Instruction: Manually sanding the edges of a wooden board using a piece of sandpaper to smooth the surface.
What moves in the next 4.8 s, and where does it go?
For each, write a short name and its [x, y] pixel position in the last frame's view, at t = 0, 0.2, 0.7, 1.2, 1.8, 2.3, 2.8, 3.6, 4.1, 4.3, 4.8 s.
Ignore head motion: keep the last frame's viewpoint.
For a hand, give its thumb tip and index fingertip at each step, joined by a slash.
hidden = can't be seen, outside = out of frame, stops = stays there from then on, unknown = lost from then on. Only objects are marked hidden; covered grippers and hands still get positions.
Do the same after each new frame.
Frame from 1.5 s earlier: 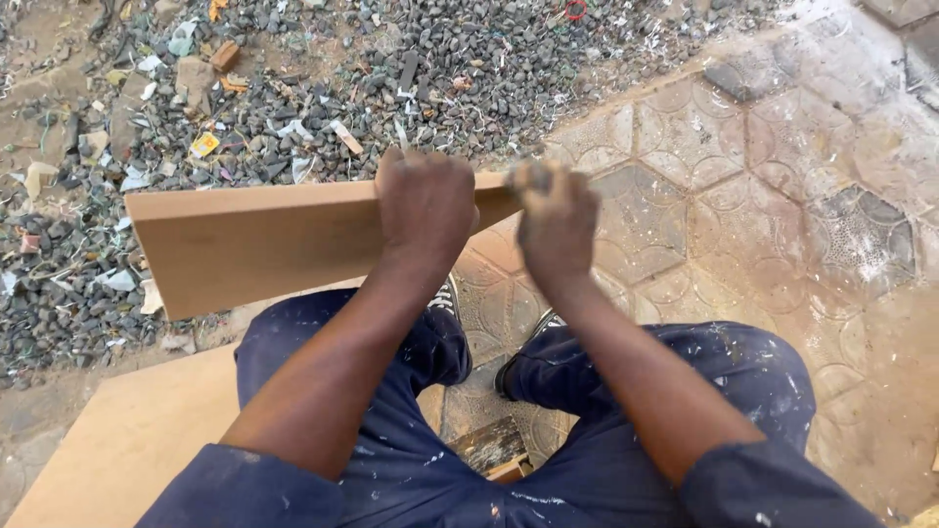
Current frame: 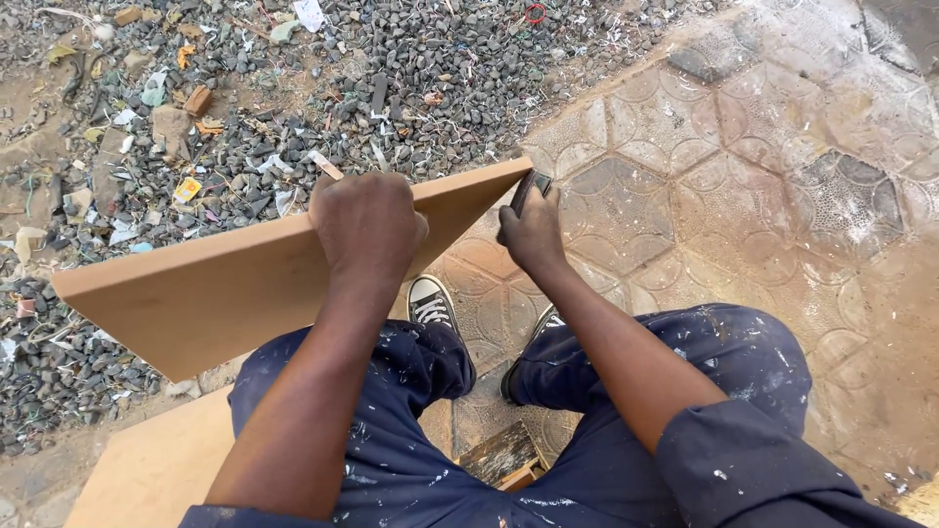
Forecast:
tan wooden board: [271, 274] [271, 270] [271, 261] [266, 261] [245, 270] [296, 236] [321, 244] [336, 271] [344, 269] stops
folded dark sandpaper: [530, 192] [544, 161] [494, 183] [492, 185] [531, 179] [504, 166] [507, 179] [519, 212] [511, 238] [505, 234] [537, 238]
left hand: [390, 205]/[384, 212] [385, 203]/[380, 207] [401, 212]/[395, 219] [390, 199]/[385, 205] [379, 198]/[384, 202] [363, 204]/[349, 199] [384, 215]/[366, 213] [423, 293]/[433, 271] [435, 283]/[440, 267] [437, 282]/[443, 265] [443, 280]/[448, 271]
right hand: [500, 212]/[516, 193] [541, 189]/[536, 164] [518, 184]/[493, 191] [512, 218]/[488, 192] [518, 209]/[521, 197] [473, 197]/[492, 200] [486, 208]/[496, 218] [541, 239]/[532, 239] [550, 257]/[550, 271] [536, 254]/[532, 262] [538, 255]/[544, 254]

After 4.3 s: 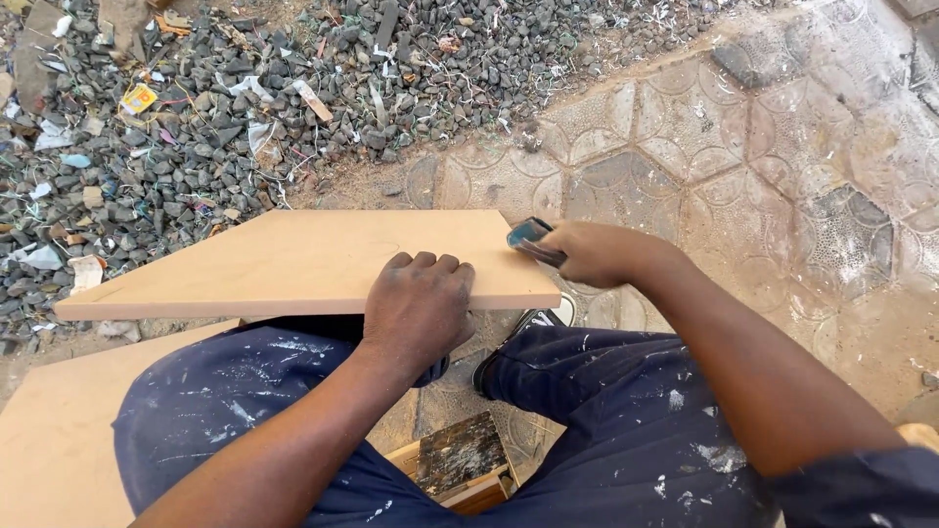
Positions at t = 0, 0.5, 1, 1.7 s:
tan wooden board: [340, 264] [344, 274] [350, 268] [356, 292]
folded dark sandpaper: [536, 242] [561, 241] [542, 283] [528, 308]
left hand: [452, 296]/[458, 272] [460, 295]/[465, 281] [492, 275]/[491, 261] [459, 294]/[453, 287]
right hand: [571, 273]/[562, 279] [560, 262]/[565, 259] [557, 249]/[536, 270] [548, 283]/[522, 268]

